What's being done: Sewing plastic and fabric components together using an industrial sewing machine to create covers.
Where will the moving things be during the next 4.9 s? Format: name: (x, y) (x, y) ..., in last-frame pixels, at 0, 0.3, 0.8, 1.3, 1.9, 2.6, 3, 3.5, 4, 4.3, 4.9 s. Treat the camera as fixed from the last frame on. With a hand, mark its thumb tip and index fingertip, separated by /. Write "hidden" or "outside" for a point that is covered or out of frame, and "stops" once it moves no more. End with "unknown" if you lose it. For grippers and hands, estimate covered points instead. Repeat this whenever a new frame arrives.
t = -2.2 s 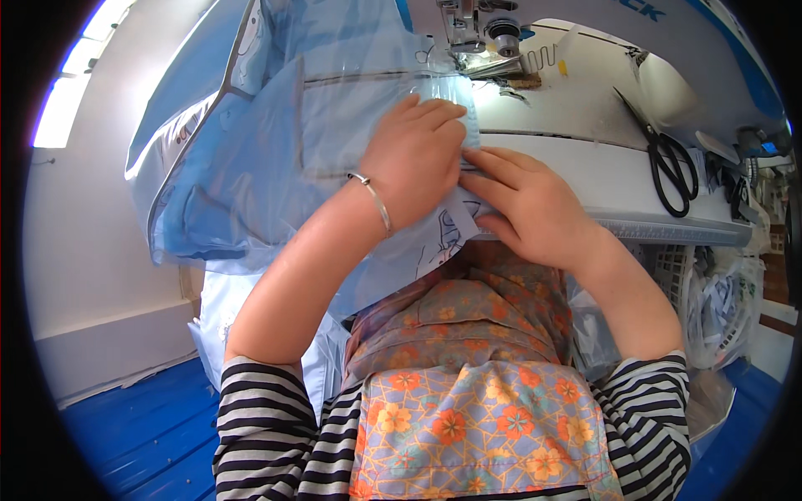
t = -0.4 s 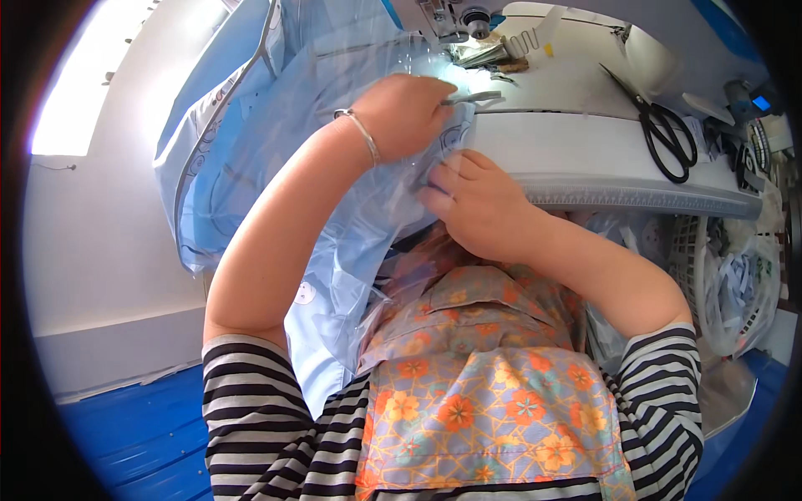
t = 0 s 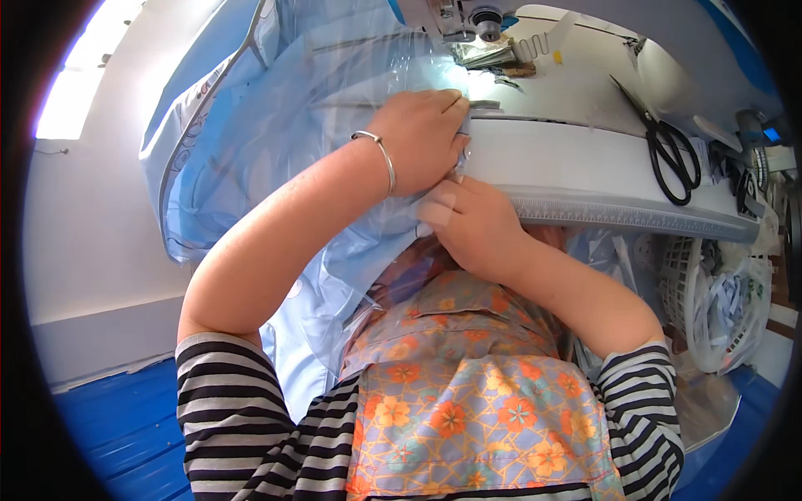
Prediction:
light blue fabric and clear plastic cover: (301, 144) (303, 139) (303, 129) (296, 135) (301, 123) (310, 154) (308, 175) (287, 188) (291, 183) (297, 182) (292, 186)
left hand: (461, 132)/(465, 103) (450, 113)/(460, 89) (453, 98)/(459, 79) (455, 106)/(467, 74) (457, 105)/(468, 79) (320, 151)/(297, 122) (307, 109)/(304, 75) (391, 212)/(393, 163) (445, 149)/(445, 115) (449, 162)/(449, 123) (451, 155)/(454, 124)
right hand: (439, 221)/(428, 218) (443, 194)/(432, 185) (453, 168)/(438, 158) (461, 170)/(450, 159) (470, 154)/(464, 143) (402, 235)/(400, 227) (381, 254)/(355, 238) (416, 280)/(403, 271) (422, 274)/(411, 270) (472, 255)/(447, 244) (429, 277)/(403, 272)

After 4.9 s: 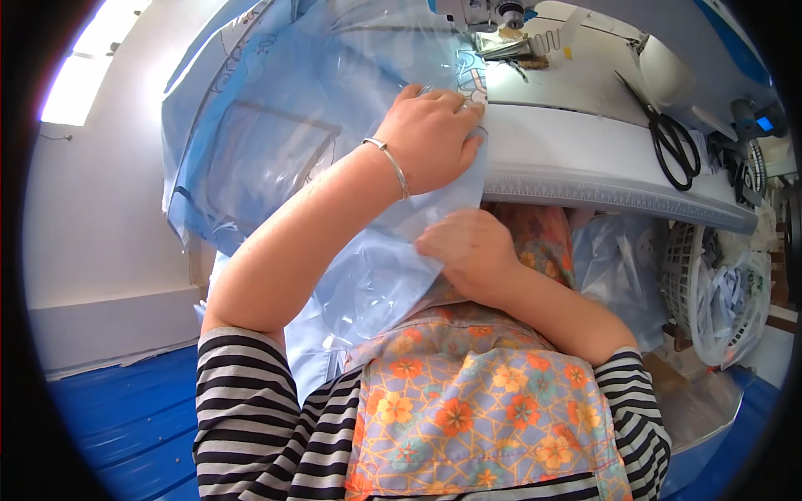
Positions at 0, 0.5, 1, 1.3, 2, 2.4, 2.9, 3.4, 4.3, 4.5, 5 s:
light blue fabric and clear plastic cover: (313, 157) (321, 128) (331, 114) (338, 116) (338, 104) (343, 94) (328, 108) (361, 106) (355, 101) (357, 102) (367, 102)
left hand: (470, 135)/(473, 107) (478, 120)/(467, 104) (480, 117)/(474, 100) (467, 120)/(475, 82) (456, 110)/(480, 81) (471, 128)/(483, 87) (456, 152)/(479, 105) (472, 159)/(469, 107) (438, 106)/(428, 115) stops
right hand: (445, 255)/(420, 247) (477, 201)/(448, 186) (480, 168)/(471, 156) (459, 227)/(445, 217) (496, 179)/(475, 166) (485, 191)/(460, 166) (462, 211)/(433, 183) (479, 246)/(468, 229) (713, 152)/(719, 150) (719, 159)/(721, 154) (711, 244)/(709, 242)

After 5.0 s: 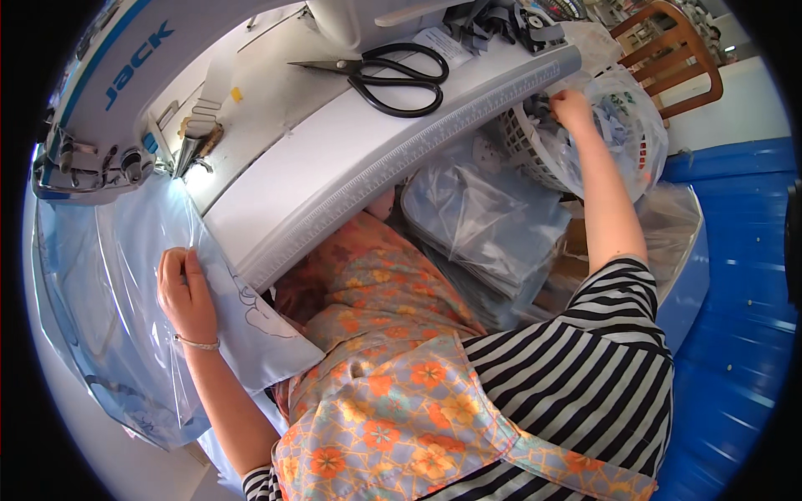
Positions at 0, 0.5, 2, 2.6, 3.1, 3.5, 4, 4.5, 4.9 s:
light blue fabric and clear plastic cover: (144, 301) (143, 303) (120, 295) (132, 296) (135, 301) (137, 297) (136, 302) (132, 309) (134, 310)
small light blue fabric strip: hidden (559, 107) (170, 182) hidden hidden hidden hidden hidden hidden
left hand: (186, 254)/(189, 260) (185, 254)/(186, 259) (158, 235)/(167, 236) (183, 194)/(192, 182) (195, 206)/(190, 174) (199, 200)/(190, 167) (195, 224)/(187, 187) (186, 233)/(189, 193) (209, 234)/(193, 196)
right hand: (548, 104)/(547, 103) (564, 104)/(561, 94) (222, 281)/(189, 266) (193, 263)/(176, 240) (255, 264)/(215, 242) (266, 268)/(233, 266) (261, 272)/(224, 268) (262, 268)/(230, 267) (264, 278)/(233, 273)

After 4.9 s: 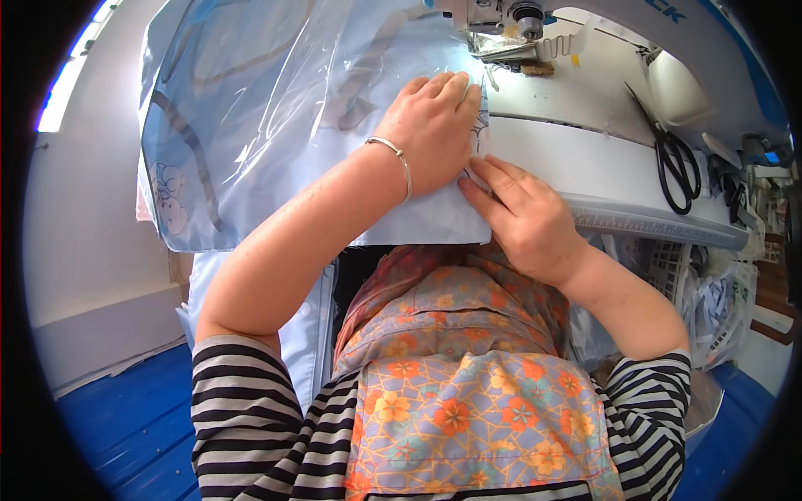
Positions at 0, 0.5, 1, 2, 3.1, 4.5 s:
light blue fabric and clear plastic cover: (307, 113) (301, 110) (300, 118) (268, 115) (255, 129) (279, 202)
left hand: (464, 127)/(477, 85) (460, 130)/(469, 92) (437, 164)/(465, 143) (418, 108)/(443, 89) (258, 223)/(270, 203) (465, 118)/(457, 73)
right hand: (494, 209)/(472, 180) (484, 197)/(463, 168) (490, 204)/(474, 172) (479, 130)/(457, 103) (480, 91)/(484, 81) (477, 276)/(472, 277)

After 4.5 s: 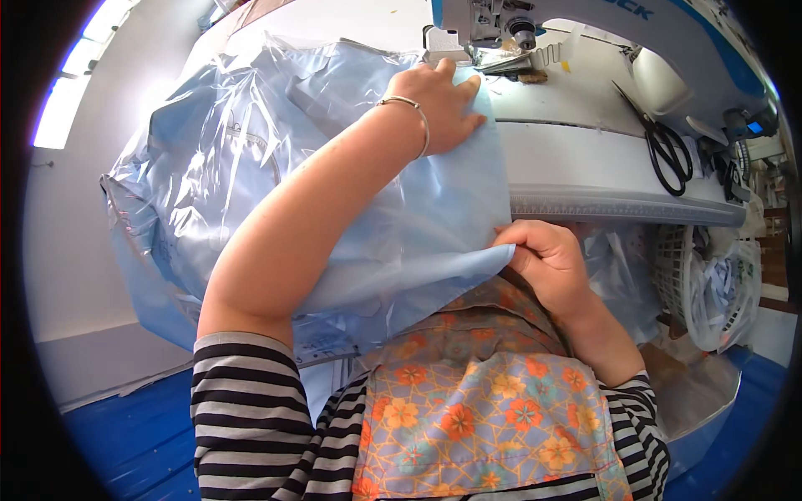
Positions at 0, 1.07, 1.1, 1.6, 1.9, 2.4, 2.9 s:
light blue fabric and clear plastic cover: (307, 188) (291, 177) (290, 179) (296, 176) (311, 187) (313, 182) (307, 164)
left hand: (478, 117)/(468, 80) (459, 65)/(444, 39) (458, 63)/(443, 38) (184, 252)/(151, 242) (161, 300)/(176, 289) (139, 301)/(142, 294) (127, 274)/(118, 267)
right hand: (499, 252)/(494, 253) (504, 177)/(489, 174) (504, 173)/(490, 171) (442, 270)/(421, 250) (448, 294)/(427, 288) (474, 248)/(458, 243) (485, 168)/(466, 164)

